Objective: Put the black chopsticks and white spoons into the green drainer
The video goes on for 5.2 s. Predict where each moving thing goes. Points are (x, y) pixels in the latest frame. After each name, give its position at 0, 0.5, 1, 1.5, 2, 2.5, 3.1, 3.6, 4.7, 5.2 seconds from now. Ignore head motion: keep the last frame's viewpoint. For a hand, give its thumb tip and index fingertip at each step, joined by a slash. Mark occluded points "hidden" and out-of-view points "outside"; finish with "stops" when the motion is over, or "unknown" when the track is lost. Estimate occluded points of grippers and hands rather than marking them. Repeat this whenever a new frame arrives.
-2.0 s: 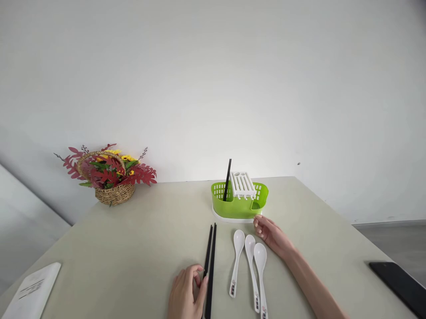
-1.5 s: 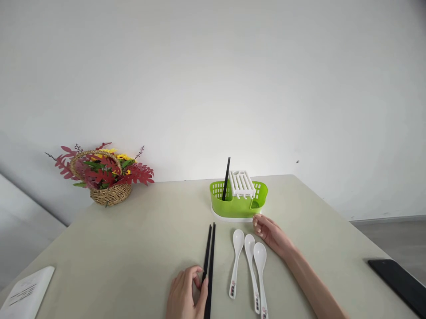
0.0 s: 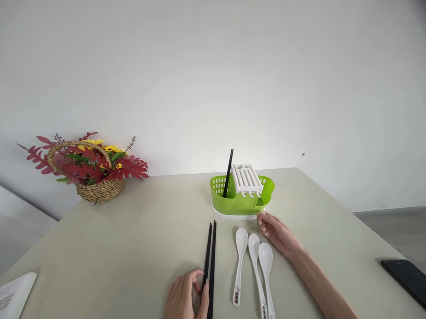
pair of black chopsticks: (205, 265) (203, 264) (201, 264) (197, 253) (193, 244) (193, 206) (197, 224) (221, 260) (220, 268) (240, 240)
right hand: (261, 213)/(259, 217) (262, 213)/(259, 217) (262, 213)/(259, 216) (261, 213)/(258, 216) (262, 213)/(258, 216) (261, 213)/(258, 217) (259, 214)/(257, 219) (237, 232)/(231, 231) (229, 236)/(225, 254) (251, 216)/(250, 236)

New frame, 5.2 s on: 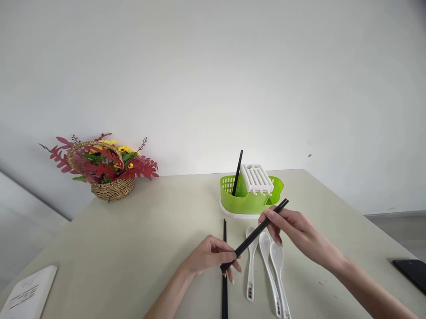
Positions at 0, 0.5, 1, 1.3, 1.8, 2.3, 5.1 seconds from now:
pair of black chopsticks: (254, 235) (256, 231) (250, 214) (255, 168) (233, 175) (231, 175) hidden
left hand: (235, 257)/(239, 264) (237, 257)/(240, 262) (231, 242)/(234, 248) (221, 224)/(224, 225) (220, 224)/(221, 227) (222, 225)/(222, 230) (210, 219)/(208, 231)
right hand: (266, 211)/(264, 231) (266, 208)/(268, 227) (262, 193)/(268, 210) (265, 151)/(271, 164) (234, 156)/(240, 163) (231, 161)/(236, 167) unknown

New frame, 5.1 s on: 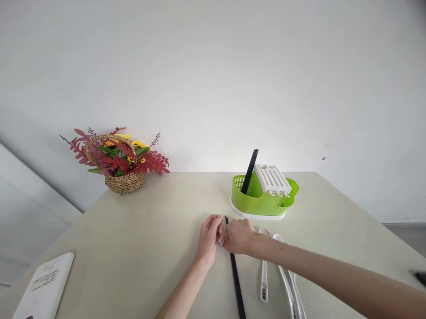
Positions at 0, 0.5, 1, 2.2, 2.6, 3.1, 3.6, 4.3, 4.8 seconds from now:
pair of black chopsticks: hidden hidden hidden (243, 249) (234, 229) (232, 197) (233, 198) (231, 199) (240, 186)
left hand: (224, 215)/(221, 227) (221, 215)/(218, 227) (222, 216)/(220, 226) (223, 217)/(221, 226) (222, 214)/(223, 223) (222, 215)/(234, 228) (221, 216)/(232, 232) (221, 215)/(230, 233) (217, 213)/(226, 224)

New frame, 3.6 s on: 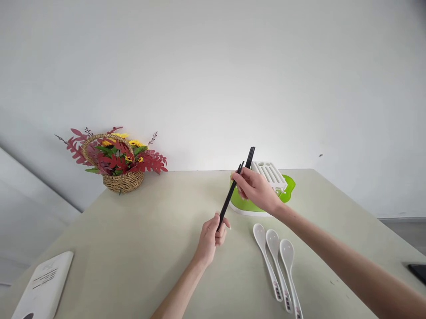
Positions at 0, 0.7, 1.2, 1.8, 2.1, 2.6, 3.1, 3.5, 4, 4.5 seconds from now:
pair of black chopsticks: (230, 196) (228, 196) (236, 184) (248, 164) (242, 171) (242, 172) hidden hidden hidden hidden
white spoon: (290, 277) (290, 277) (290, 277) (290, 277) (290, 277) (290, 277) (290, 277) (290, 277) (296, 280) (301, 281)
left hand: (218, 213)/(229, 229) (218, 213)/(227, 230) (214, 210)/(224, 222) (214, 210)/(220, 219) (215, 210)/(221, 220) (215, 210)/(221, 220) (217, 210)/(223, 221) (219, 212)/(225, 223) stops
right hand: (232, 173)/(237, 184) (230, 175)/(233, 186) (246, 154)/(253, 166) (249, 145)/(257, 157) (239, 154)/(247, 163) (244, 152)/(246, 153) (251, 160)/(252, 162) (258, 217)/(258, 224) (286, 249)/(281, 238) (282, 252)/(289, 253)

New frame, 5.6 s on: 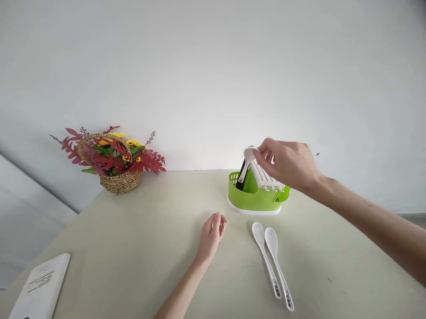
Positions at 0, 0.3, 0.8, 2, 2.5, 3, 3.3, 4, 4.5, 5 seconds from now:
white spoon: (246, 166) (238, 176) (232, 176) stops
white spoon: (278, 268) (278, 268) (278, 268) (278, 268) (278, 268) (278, 267) (288, 260) (247, 174) (236, 183) (236, 187)
left hand: (222, 212)/(226, 225) (221, 212)/(226, 226) (221, 213)/(229, 228) (227, 217)/(233, 233) (230, 220)/(235, 235) (232, 222)/(236, 236) (232, 222)/(236, 236) (232, 223)/(236, 237) stops
right hand: (256, 153)/(261, 158) (238, 165)/(247, 171) (236, 174)/(240, 178) (268, 250)/(284, 259) (276, 234)/(265, 226) (268, 233)/(275, 242) (277, 219)/(284, 230) (262, 158)/(261, 159) (248, 180)/(247, 186) (236, 187)/(239, 187)

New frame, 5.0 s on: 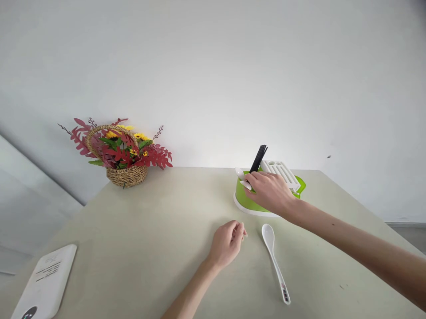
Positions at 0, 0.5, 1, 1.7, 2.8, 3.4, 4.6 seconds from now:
white spoon: (275, 261) (275, 261) (272, 259) (278, 186) (259, 189) stops
green drainer with white rack: (268, 191) (268, 191) (268, 191) (268, 191) (268, 191) (268, 191) (324, 185)
right hand: (247, 185)/(249, 185) (268, 220)/(266, 222) (264, 232)/(269, 237) (295, 171)/(288, 168) (269, 188)/(259, 192) (266, 192)/(265, 169) (331, 182)/(331, 162)

